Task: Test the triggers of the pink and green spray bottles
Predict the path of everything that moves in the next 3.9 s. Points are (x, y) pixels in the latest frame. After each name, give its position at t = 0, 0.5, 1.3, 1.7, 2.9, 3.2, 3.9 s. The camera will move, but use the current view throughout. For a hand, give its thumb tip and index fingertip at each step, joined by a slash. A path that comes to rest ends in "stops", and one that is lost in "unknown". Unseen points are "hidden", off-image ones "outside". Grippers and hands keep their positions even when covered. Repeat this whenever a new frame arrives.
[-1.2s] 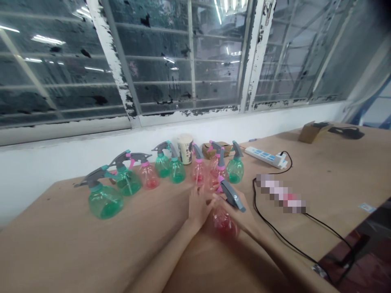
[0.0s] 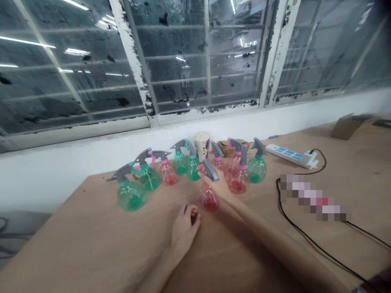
pink spray bottle: (210, 194) (210, 194) (213, 197) stops
left hand: (197, 216)/(198, 212) (196, 216)/(198, 212) (199, 216)/(194, 204) (198, 216)/(192, 203) stops
right hand: (201, 174)/(200, 169) (201, 175)/(200, 170) (204, 176)/(203, 174) (204, 177)/(202, 173) (202, 179)/(205, 181) (201, 180)/(200, 175) (201, 179)/(202, 177)

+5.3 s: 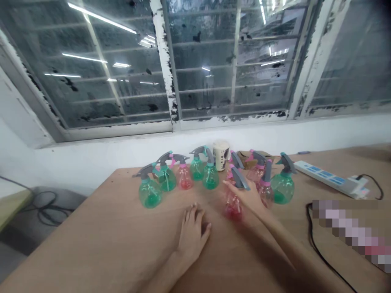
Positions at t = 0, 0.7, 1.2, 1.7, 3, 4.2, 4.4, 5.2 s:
pink spray bottle: (234, 202) (234, 205) (241, 181) stops
green spray bottle: (149, 190) (148, 191) (154, 203) (199, 239) (250, 243) (232, 218) stops
left hand: (205, 224)/(203, 213) (159, 199)/(136, 189) (165, 211)/(148, 203) (208, 249)/(188, 222) (205, 216)/(203, 212) (206, 214)/(205, 216) stops
right hand: (226, 182)/(230, 182) (230, 189)/(239, 173) (250, 255)/(255, 224) (183, 225)/(211, 189) (237, 215)/(232, 201) (220, 197)/(219, 195) (222, 195)/(224, 199) (222, 199)/(218, 188)

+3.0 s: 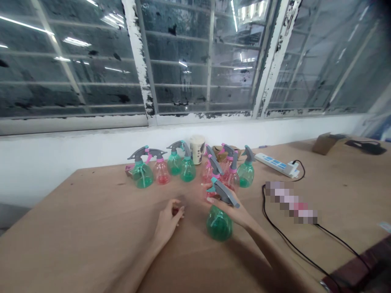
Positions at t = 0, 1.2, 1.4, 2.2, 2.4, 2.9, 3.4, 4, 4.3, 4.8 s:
green spray bottle: (219, 219) (206, 203) (207, 204) (206, 205) stops
right hand: (210, 199)/(206, 189) (196, 186)/(195, 186) (198, 185)/(200, 189) (198, 188)/(194, 180) (198, 188)/(194, 182) (198, 188)/(196, 186) (197, 188)/(194, 185) (197, 190)/(194, 182) (196, 192)/(193, 184) (197, 190)/(199, 192)

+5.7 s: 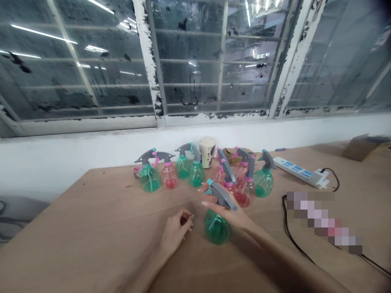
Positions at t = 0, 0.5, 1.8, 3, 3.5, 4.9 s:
green spray bottle: (217, 221) (217, 222) (217, 222) (217, 227) (217, 227) (150, 238)
green spray bottle: (196, 172) (196, 172) (196, 172) (196, 172) (196, 172) (197, 185)
left hand: (193, 217)/(193, 219) (193, 217)/(192, 220) (193, 218)/(192, 220) (191, 215)/(191, 217) (193, 186)/(184, 177) (158, 233)/(146, 221)
right hand: (205, 204)/(204, 190) (205, 202)/(204, 195) (207, 201)/(204, 192) (206, 208)/(212, 191) (209, 230)/(214, 210) (189, 186)/(202, 180)

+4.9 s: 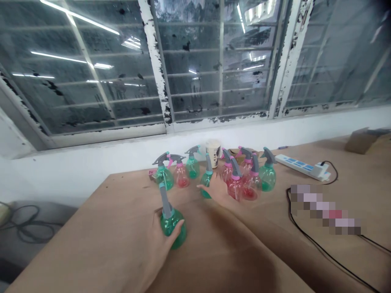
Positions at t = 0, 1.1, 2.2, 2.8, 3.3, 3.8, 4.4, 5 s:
pink spray bottle: (236, 185) (257, 180) (256, 183) stops
pink spray bottle: (251, 184) (277, 184) stops
green spray bottle: (172, 224) (192, 215) (229, 221) (230, 220) (229, 217) (224, 209) (221, 203) (217, 201)
green spray bottle: (208, 181) (227, 173) (230, 172) stops
green spray bottle: (267, 175) (273, 169) stops
pink spray bottle: (227, 170) (240, 164) stops
pink spray bottle: (246, 165) (256, 161) stops
left hand: (179, 220)/(168, 211) (198, 212)/(187, 202) (235, 231)/(222, 208) (237, 233)/(222, 206) (220, 218)/(212, 199) (193, 198)/(193, 198) (196, 199)/(194, 199) (197, 199)/(195, 198)
right hand: (200, 183)/(211, 177) (225, 173)/(228, 168) (217, 205)/(219, 188) (218, 196)/(220, 197) (218, 194)/(216, 187) (215, 188)/(213, 184) (211, 182)/(214, 185) (212, 184)/(205, 173)

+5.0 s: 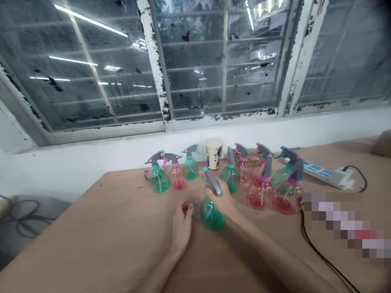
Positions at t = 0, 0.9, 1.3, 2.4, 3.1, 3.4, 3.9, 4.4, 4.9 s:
green spray bottle: (213, 209) (216, 210) (215, 210) (215, 209) (215, 210) (215, 210) (214, 212) (214, 213) (208, 194)
left hand: (191, 204)/(190, 202) (193, 206)/(190, 202) (193, 206)/(191, 202) (195, 207)/(192, 203) (194, 207)/(192, 203) (195, 209)/(193, 204) (195, 210)/(193, 204) (183, 203)/(181, 197) (158, 184)/(147, 183)
right hand: (207, 188)/(201, 175) (204, 183)/(206, 185) (204, 184)/(204, 182) (204, 183)/(206, 185) (204, 185)/(203, 180) (204, 187)/(202, 178) (201, 191)/(198, 180) (199, 197)/(199, 180) (201, 176)/(203, 167)

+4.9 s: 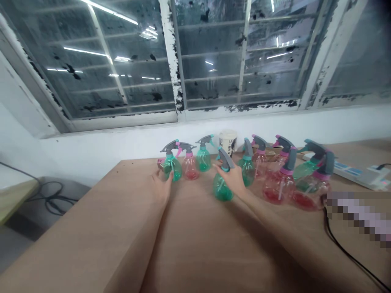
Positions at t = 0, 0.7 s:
green spray bottle: (223, 183) (224, 170)
right hand: (216, 166)/(218, 157) (218, 158)/(231, 148)

